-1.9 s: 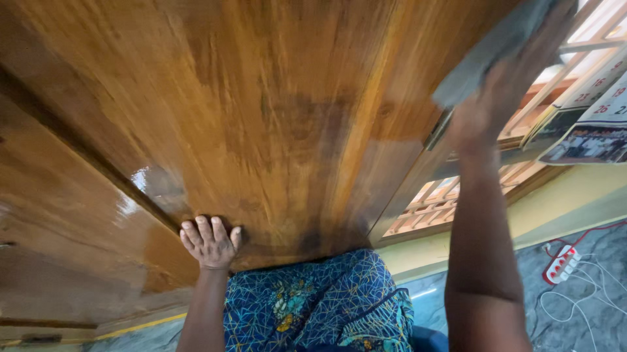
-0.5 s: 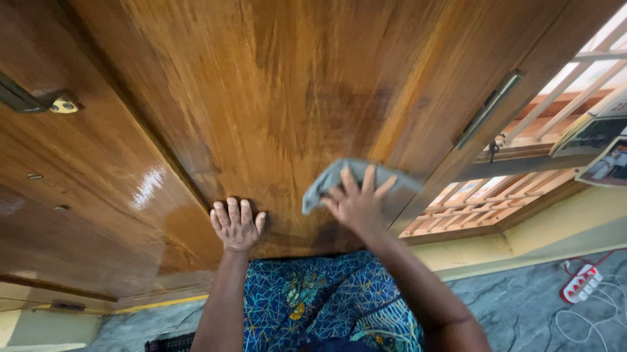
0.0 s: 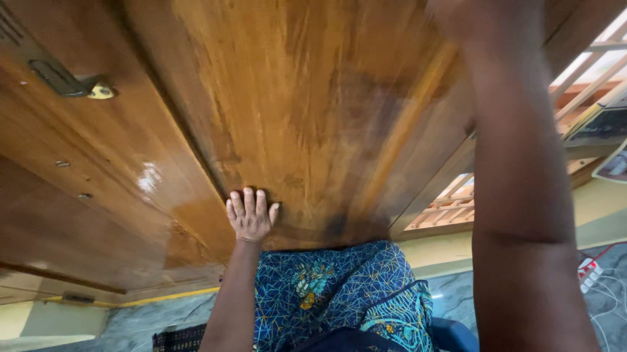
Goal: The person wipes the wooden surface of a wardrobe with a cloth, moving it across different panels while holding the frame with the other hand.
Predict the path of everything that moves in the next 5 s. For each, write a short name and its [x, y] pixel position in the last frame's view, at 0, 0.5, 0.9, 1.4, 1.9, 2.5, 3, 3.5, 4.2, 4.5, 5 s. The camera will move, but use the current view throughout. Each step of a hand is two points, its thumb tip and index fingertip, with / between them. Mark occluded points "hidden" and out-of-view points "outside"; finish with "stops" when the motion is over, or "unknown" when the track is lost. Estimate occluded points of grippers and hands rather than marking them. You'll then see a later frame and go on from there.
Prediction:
grey cleaning cloth: [330, 119] [261, 20] [246, 154] [267, 223] [287, 238] [259, 210] [172, 136] [202, 217] [237, 258] [191, 243] [176, 151]
left hand: [276, 203]/[259, 190] [277, 211]/[264, 197] [274, 225]/[259, 209] [274, 248]/[266, 239] [293, 251]/[275, 234] [290, 208]/[256, 198] [215, 132]/[173, 109] [226, 206]/[185, 210] [241, 250]/[199, 258] [197, 226]/[148, 253] [214, 134]/[163, 125]

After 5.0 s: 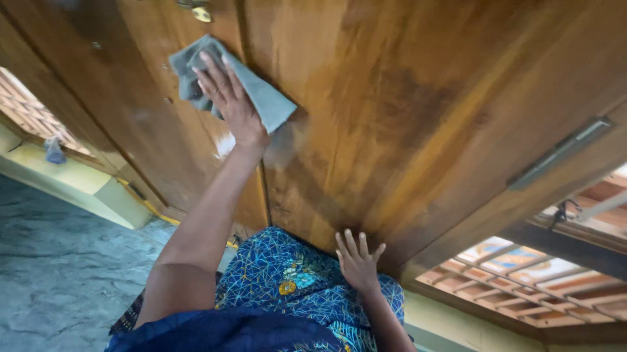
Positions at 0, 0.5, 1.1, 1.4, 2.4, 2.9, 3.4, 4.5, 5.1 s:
grey cleaning cloth: [227, 83] [357, 142] [370, 211] [361, 217] [367, 111] [411, 92] [479, 63] [422, 239] [620, 175]
left hand: [263, 85]/[226, 58] [389, 172]/[392, 139] [380, 235]/[388, 211] [364, 244]/[378, 222] [285, 178]/[286, 159] [292, 181]/[289, 164] stops
right hand: [339, 252]/[340, 235] [375, 237]/[390, 227] [354, 260]/[371, 254] [333, 255]/[352, 227] [335, 127]/[353, 86] unknown

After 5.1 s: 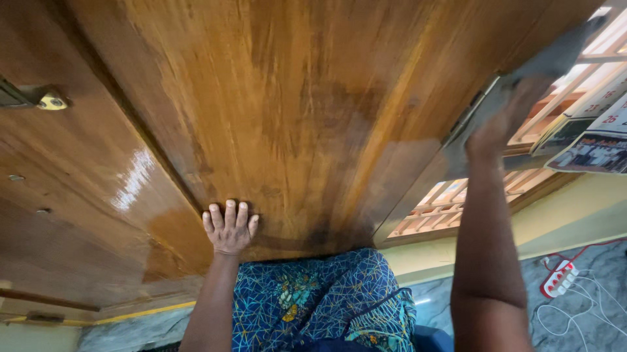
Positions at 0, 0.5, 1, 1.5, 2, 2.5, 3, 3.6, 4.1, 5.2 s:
grey cleaning cloth: [514, 88] [469, 72] [400, 48] [374, 151] [354, 208] [352, 208] [349, 197] [385, 85] [417, 64] [343, 207]
left hand: [257, 216]/[244, 201] [257, 216]/[244, 203] [256, 216]/[243, 202] [252, 213]/[237, 200] [251, 215]/[234, 200] [380, 253]/[372, 229] [376, 205]/[367, 186] [426, 94]/[431, 47] [478, 57]/[486, 5] [366, 212]/[369, 199]

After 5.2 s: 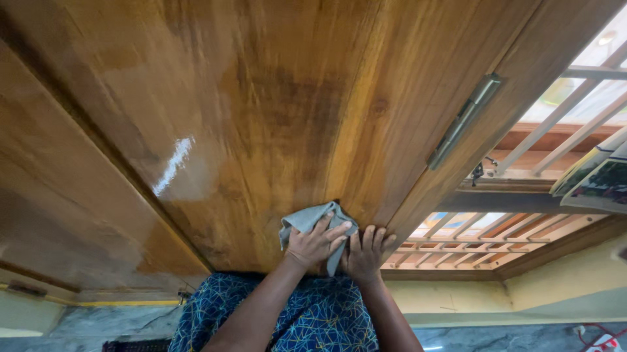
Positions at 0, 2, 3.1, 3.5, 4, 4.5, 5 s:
grey cleaning cloth: [318, 227] hidden [288, 241] [295, 237] [353, 86] [369, 126] [381, 156]
right hand: [344, 246]/[356, 231] [335, 251]/[354, 235] [290, 288]/[310, 261] [272, 255]/[281, 230] [305, 119]/[343, 63] unknown

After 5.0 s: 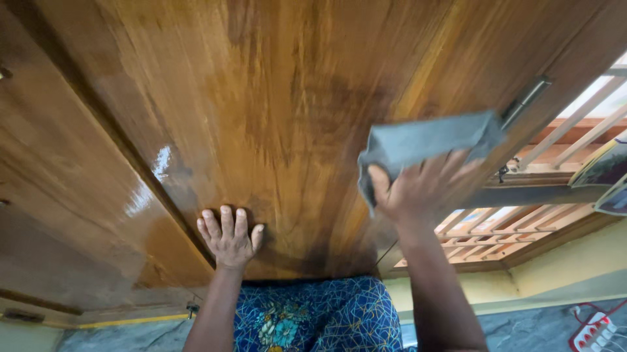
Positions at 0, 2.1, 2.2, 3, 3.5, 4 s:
grey cleaning cloth: [426, 152] hidden [483, 78] [375, 226] [363, 244] [365, 241]
left hand: [260, 224]/[241, 207] [263, 227]/[246, 208] [263, 226]/[246, 207] [261, 226]/[243, 208] [263, 224]/[242, 207] [379, 288]/[376, 275]

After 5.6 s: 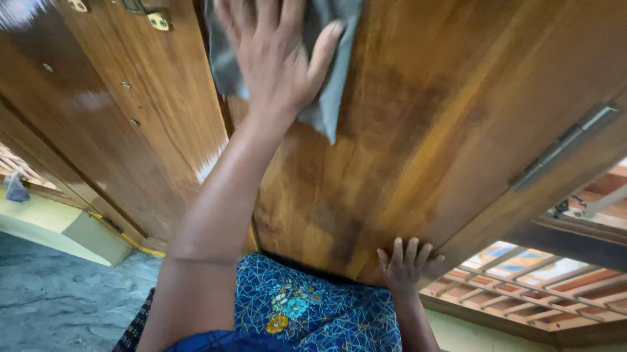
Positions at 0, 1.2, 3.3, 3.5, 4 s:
grey cleaning cloth: hidden [273, 235] [433, 43] [424, 73] [383, 165]

